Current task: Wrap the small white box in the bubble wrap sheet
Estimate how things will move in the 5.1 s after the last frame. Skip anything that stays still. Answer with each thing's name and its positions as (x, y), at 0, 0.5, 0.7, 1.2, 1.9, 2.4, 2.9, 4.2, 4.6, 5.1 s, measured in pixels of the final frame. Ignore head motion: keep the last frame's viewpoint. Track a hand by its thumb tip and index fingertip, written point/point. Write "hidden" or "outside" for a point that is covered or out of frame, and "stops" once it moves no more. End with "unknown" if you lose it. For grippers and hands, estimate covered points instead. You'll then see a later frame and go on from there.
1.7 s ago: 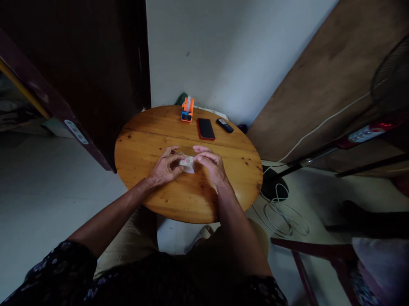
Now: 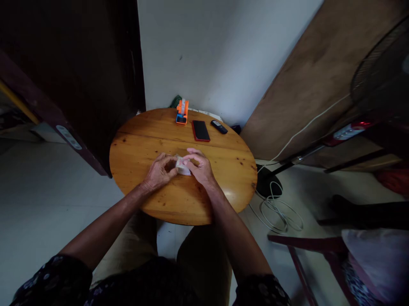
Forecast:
left hand: (176, 168)/(179, 162) (177, 167)/(179, 163) (177, 167)/(178, 162) (174, 167)/(176, 162) (176, 168)/(179, 163) (183, 171)/(176, 150) (185, 179)/(180, 149) (177, 166)/(173, 154) (162, 158)/(161, 153) (163, 155)/(161, 148)
right hand: (184, 161)/(183, 159) (183, 162)/(182, 163) (182, 162)/(182, 163) (191, 160)/(190, 156) (189, 157)/(186, 157) (193, 146)/(191, 147) (195, 130)/(193, 132) (195, 152)/(197, 149) (199, 159)/(198, 150) (200, 158)/(203, 149)

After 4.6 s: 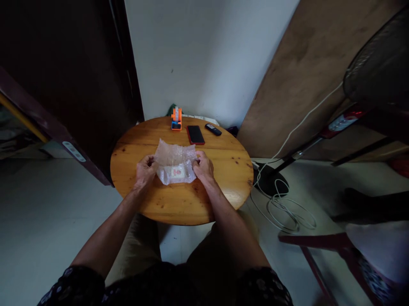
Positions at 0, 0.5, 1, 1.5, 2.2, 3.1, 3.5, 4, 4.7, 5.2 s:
small white box: (176, 173) (176, 173) (176, 173) (176, 173) (176, 173) (218, 166) stops
bubble wrap sheet: (175, 163) (177, 164) (178, 163) (176, 174) stops
left hand: (158, 163)/(158, 159) (159, 160)/(158, 154) (168, 170)/(174, 167) (169, 184)/(176, 179) (183, 187)/(173, 161) (183, 187)/(175, 164) (183, 187)/(174, 163) (173, 167)/(172, 155) (180, 198)/(183, 185) (183, 198)/(183, 184)
right hand: (195, 162)/(193, 153) (196, 161)/(198, 152) (196, 161)/(198, 151) (197, 161)/(198, 152) (197, 157)/(198, 149) (218, 171)/(223, 157) (184, 172)/(183, 162) (187, 167)/(189, 161) (190, 164)/(189, 158) (216, 169)/(220, 157)

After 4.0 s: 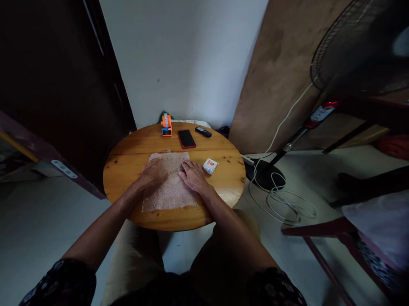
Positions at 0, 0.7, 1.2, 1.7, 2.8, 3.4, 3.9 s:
small white box: (210, 167) (210, 167) (209, 167) (171, 173) (172, 176) (171, 175) (172, 172)
bubble wrap sheet: (169, 180) (169, 179) (168, 178) (168, 179) (168, 179) (167, 172) (169, 167)
left hand: (166, 173)/(164, 161) (175, 203)/(177, 189) (177, 203)/(176, 189) (166, 194)/(169, 194) (162, 208)/(166, 197) (161, 190)/(164, 191) (165, 169)/(164, 171)
right hand: (180, 171)/(181, 165) (182, 168)/(182, 163) (208, 170)/(211, 158) (178, 179)/(171, 165) (177, 181)/(171, 165) (177, 176)/(173, 164) (180, 171)/(179, 166)

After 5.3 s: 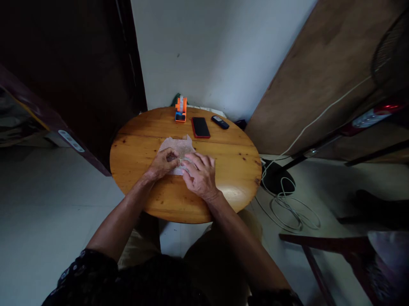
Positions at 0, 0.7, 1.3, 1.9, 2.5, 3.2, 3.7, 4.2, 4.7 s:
bubble wrap sheet: (178, 155) (176, 156) (175, 155) (180, 153) (182, 153) (187, 157) (186, 156) (183, 155) (180, 154)
left hand: (180, 160)/(178, 157) (159, 161)/(161, 154) (159, 164)/(154, 167) (173, 158)/(171, 159) (176, 161)/(179, 164) (180, 165)/(185, 162) (183, 165)/(186, 163) stops
right hand: (184, 169)/(181, 161) (176, 171)/(173, 162) (177, 170)/(172, 161) (176, 170)/(174, 164) (180, 172)/(178, 165) (198, 161)/(197, 156) (194, 162)/(197, 152) (187, 157)/(191, 150) (186, 158)/(187, 152)

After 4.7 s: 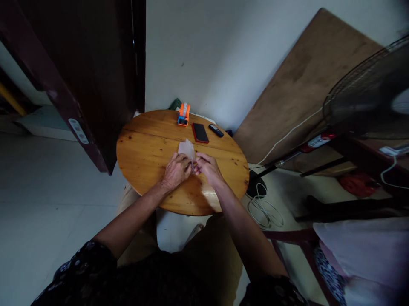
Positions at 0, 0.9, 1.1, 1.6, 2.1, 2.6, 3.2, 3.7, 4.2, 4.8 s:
left hand: (189, 165)/(192, 165) (188, 165)/(190, 157) (187, 166)/(190, 158) (188, 167)/(193, 159) (188, 167)/(193, 161) (189, 167)/(193, 164) (188, 168)/(195, 158) (188, 168)/(194, 162) (187, 168)/(192, 160) (186, 166)/(184, 154)
right hand: (193, 159)/(192, 153) (193, 168)/(187, 152) (194, 169)/(189, 152) (196, 164)/(192, 152) (198, 158)/(195, 151) (198, 156)/(199, 154) (187, 151)/(192, 153) (189, 150)/(190, 148) (192, 153)/(192, 149) (193, 163)/(192, 161)

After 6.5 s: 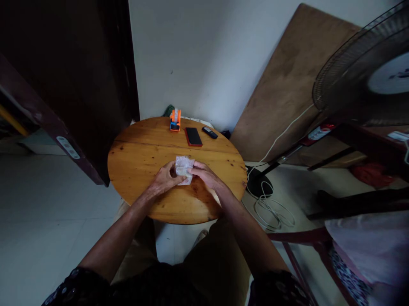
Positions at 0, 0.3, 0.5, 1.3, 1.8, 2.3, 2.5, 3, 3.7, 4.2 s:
left hand: (186, 177)/(182, 165) (184, 176)/(181, 166) (184, 175)/(181, 163) (183, 178)/(184, 163) (184, 178)/(185, 165) (184, 176)/(182, 165) (184, 174)/(182, 165) (185, 171)/(181, 164) (183, 169)/(182, 167) (181, 168)/(180, 164)
right hand: (187, 171)/(183, 167) (186, 170)/(182, 167) (188, 168)/(186, 164) (186, 166)/(182, 169) (188, 167)/(188, 163) (184, 164)/(184, 163) (184, 164)/(183, 164) (185, 166)/(183, 166) (183, 161)/(184, 168) (182, 158)/(181, 163)

